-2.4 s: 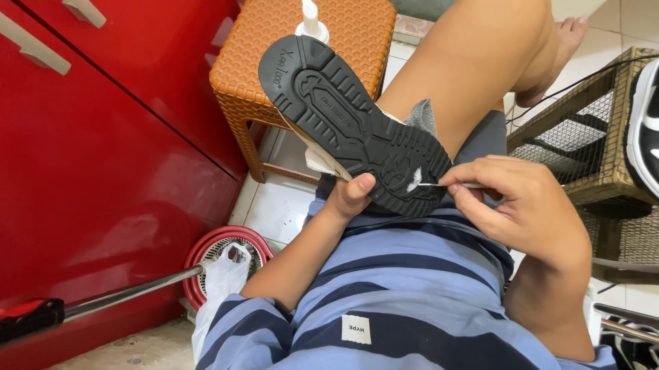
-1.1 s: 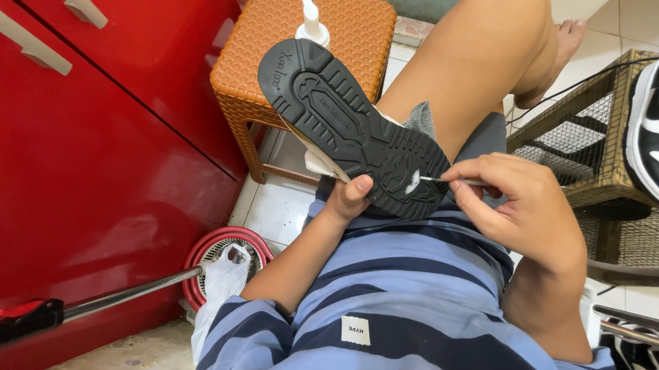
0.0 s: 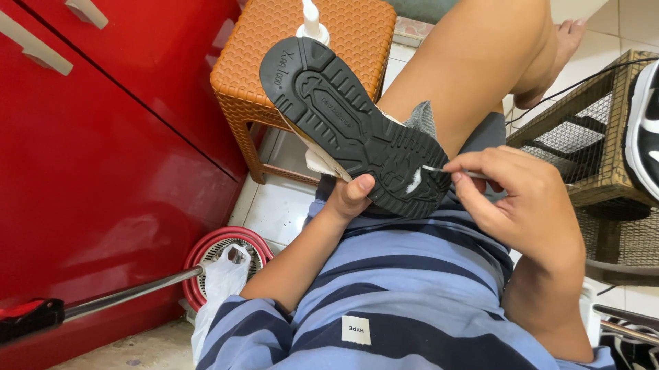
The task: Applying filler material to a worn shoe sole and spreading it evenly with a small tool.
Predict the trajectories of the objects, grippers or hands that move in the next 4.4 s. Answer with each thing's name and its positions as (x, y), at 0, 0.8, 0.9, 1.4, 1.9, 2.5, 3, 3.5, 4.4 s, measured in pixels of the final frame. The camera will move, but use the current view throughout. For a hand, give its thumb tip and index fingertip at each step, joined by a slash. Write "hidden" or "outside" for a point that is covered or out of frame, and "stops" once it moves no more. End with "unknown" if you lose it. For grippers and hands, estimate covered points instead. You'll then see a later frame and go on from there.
sneaker with black sole: (355, 129) (354, 131) (355, 132) (355, 131) (355, 131) (356, 130) (354, 131) (354, 131) (379, 172)
thin applicator stick: (450, 172) (446, 174) (447, 178) (447, 179) (447, 179) (450, 173) (447, 179) (446, 181) (437, 158)
left hand: (372, 176)/(379, 137) (370, 176)/(374, 137) (371, 177)/(375, 139) (371, 177)/(373, 138) (371, 177)/(374, 136) (372, 177)/(376, 136) (370, 177)/(374, 137) (370, 177)/(373, 139) (376, 231)/(415, 166)
right hand: (459, 174)/(449, 176) (455, 175)/(447, 177) (457, 175)/(448, 177) (457, 176)/(448, 178) (457, 177)/(447, 180) (458, 173)/(449, 175) (456, 177)/(446, 180) (454, 182)/(445, 182) (444, 158)/(445, 137)

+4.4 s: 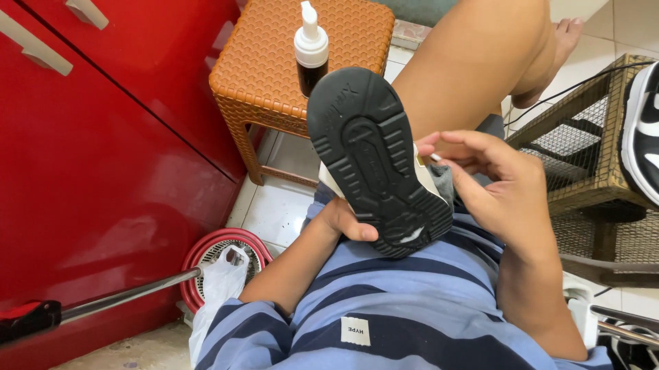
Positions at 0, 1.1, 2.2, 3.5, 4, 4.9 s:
sneaker with black sole: (379, 173) (303, 126) (357, 145) (360, 142) (367, 151) (369, 152)
gray cloth: (444, 183) (517, 219) (459, 217) (454, 221) (461, 224) (460, 224)
left hand: (375, 231)/(415, 167) (303, 169)/(349, 80) (395, 183)/(378, 126) (398, 183)/(381, 126) (409, 191)/(392, 133) (410, 194)/(397, 138)
right hand: (444, 159)/(444, 138) (657, 226)/(622, 218) (447, 171)/(460, 152) (435, 180)/(433, 173) (443, 169)/(441, 161) (446, 166)/(442, 157)

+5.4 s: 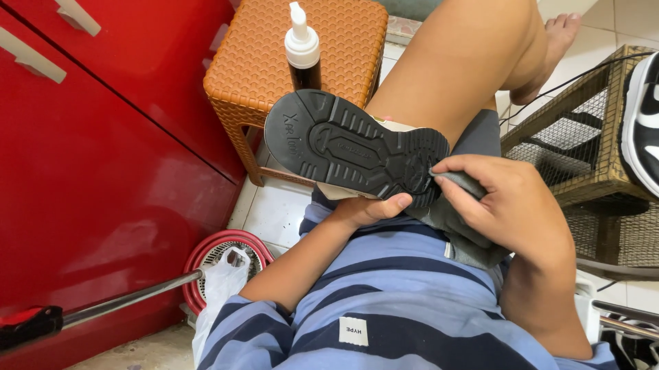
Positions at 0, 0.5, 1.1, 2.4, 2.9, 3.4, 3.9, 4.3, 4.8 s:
left hand: (407, 195)/(397, 143) (406, 193)/(396, 144) (404, 195)/(399, 154) (403, 189)/(387, 133) (403, 191)/(392, 141) (405, 193)/(390, 139) (403, 193)/(395, 146) (406, 197)/(409, 161) (408, 196)/(400, 147)
right hand: (443, 178)/(438, 167) (441, 187)/(435, 178) (435, 195)/(428, 185) (441, 175)/(435, 166) (439, 178)/(435, 170) (438, 173)/(434, 165) (444, 173)/(440, 166) stops

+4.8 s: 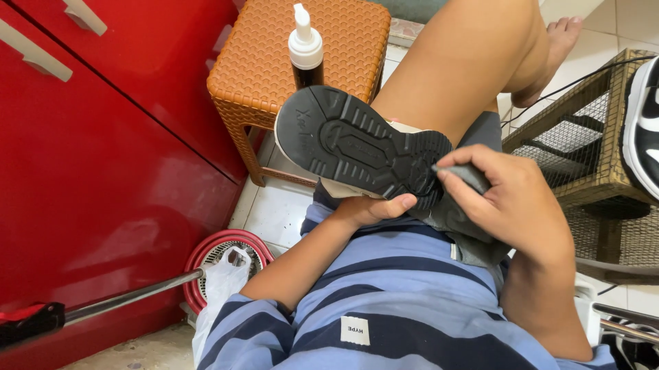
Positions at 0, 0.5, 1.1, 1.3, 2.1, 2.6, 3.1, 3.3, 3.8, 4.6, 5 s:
left hand: (410, 197)/(402, 148) (409, 196)/(396, 141) (408, 198)/(406, 157) (409, 196)/(397, 142) (410, 196)/(401, 144) (409, 194)/(394, 136) (410, 198)/(411, 159) (411, 199)/(409, 155) (412, 201)/(420, 169) (412, 201)/(413, 160) (410, 195)/(400, 144)
right hand: (447, 177)/(443, 168) (443, 184)/(439, 176) (443, 186)/(438, 177) (443, 179)/(439, 170) (446, 179)/(442, 172) (442, 178)/(438, 170) (444, 177)/(440, 168) (445, 179)/(440, 172) (445, 179)/(443, 170) (444, 186)/(442, 181) (440, 191)/(436, 185)

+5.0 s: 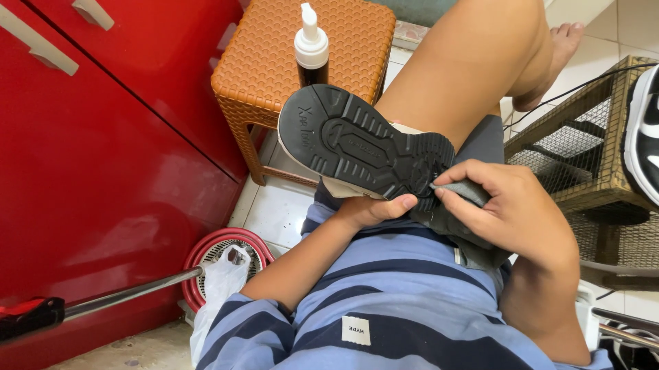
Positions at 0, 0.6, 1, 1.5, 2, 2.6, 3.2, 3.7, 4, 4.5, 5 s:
sneaker with black sole: (375, 152) (365, 143) (372, 143) (370, 148) (366, 154) (354, 151) (379, 146) (376, 145) (376, 145) (375, 145) (362, 146)
gray cloth: (462, 232) (469, 224) (448, 228) (458, 206) (465, 196) (461, 202) stops
left hand: (412, 197)/(403, 145) (404, 188)/(400, 153) (405, 189)/(399, 153) (402, 191)/(395, 149) (401, 196)/(388, 141) (375, 203)/(378, 163) (401, 202)/(397, 162) (399, 201)/(397, 162) (397, 200)/(391, 160) (396, 198)/(392, 159) (390, 197)/(391, 162)
right hand: (443, 192)/(439, 186) (442, 178)/(439, 169) (437, 188)/(438, 174) (439, 194)/(438, 180) (446, 185)/(446, 170) (441, 192)/(442, 181) (445, 197)/(449, 191) (446, 194)/(448, 186) (446, 195)/(448, 185) (445, 192)/(447, 183) (443, 199)/(440, 190)

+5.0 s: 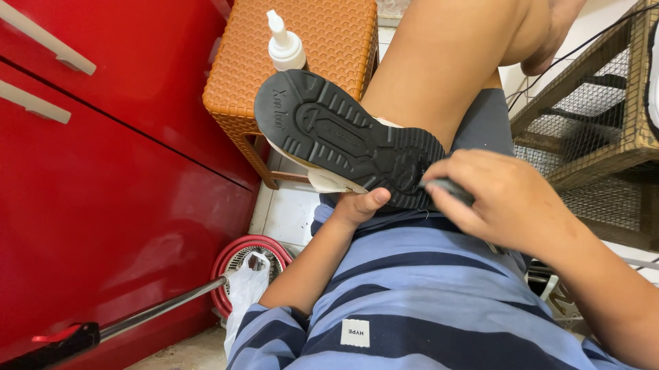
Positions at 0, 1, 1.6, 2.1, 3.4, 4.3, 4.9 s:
left hand: (386, 190)/(386, 154) (383, 185)/(378, 147) (378, 185)/(373, 146) (379, 186)/(374, 147) (396, 193)/(393, 157) stops
right hand: (433, 189)/(429, 180) (432, 189)/(430, 177) (422, 197)/(421, 187) (429, 183)/(428, 173) (434, 187)/(435, 177) stops

